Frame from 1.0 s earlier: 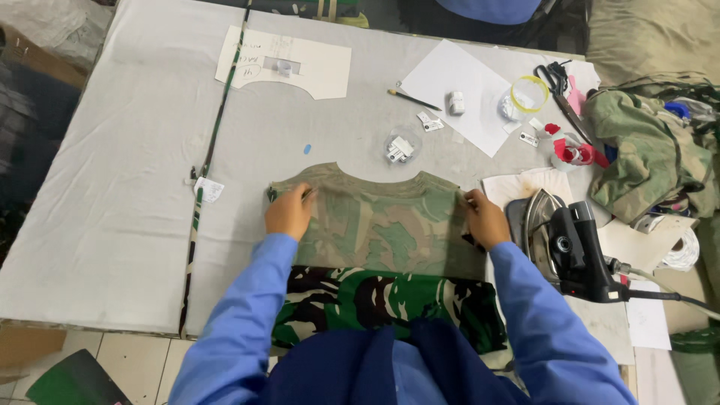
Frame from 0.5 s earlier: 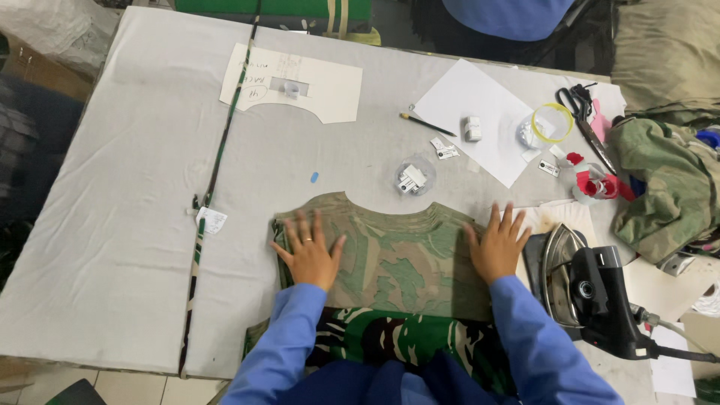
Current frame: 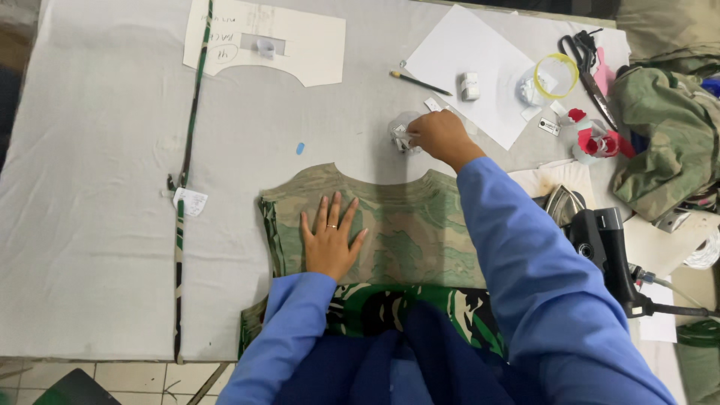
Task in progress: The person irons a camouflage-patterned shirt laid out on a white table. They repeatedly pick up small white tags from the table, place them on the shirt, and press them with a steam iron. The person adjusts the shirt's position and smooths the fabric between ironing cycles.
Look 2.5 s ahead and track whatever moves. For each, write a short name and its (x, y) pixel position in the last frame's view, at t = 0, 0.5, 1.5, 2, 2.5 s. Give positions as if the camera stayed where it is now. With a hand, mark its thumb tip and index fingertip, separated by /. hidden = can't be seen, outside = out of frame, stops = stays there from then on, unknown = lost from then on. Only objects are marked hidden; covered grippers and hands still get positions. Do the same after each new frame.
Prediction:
small white tag: hidden (425, 122) (392, 229) (392, 230) hidden
black and silver steam iron: (596, 247) (596, 247) (596, 247) (587, 247) (404, 236)
left hand: (365, 231)/(356, 201) (365, 236)/(355, 205) (380, 234)/(343, 193) (311, 212)/(286, 187) (286, 209)/(281, 192)
right hand: (415, 141)/(411, 132) (428, 126)/(424, 123) (405, 232)/(431, 221) (589, 221)/(621, 207) (369, 251)/(373, 220)

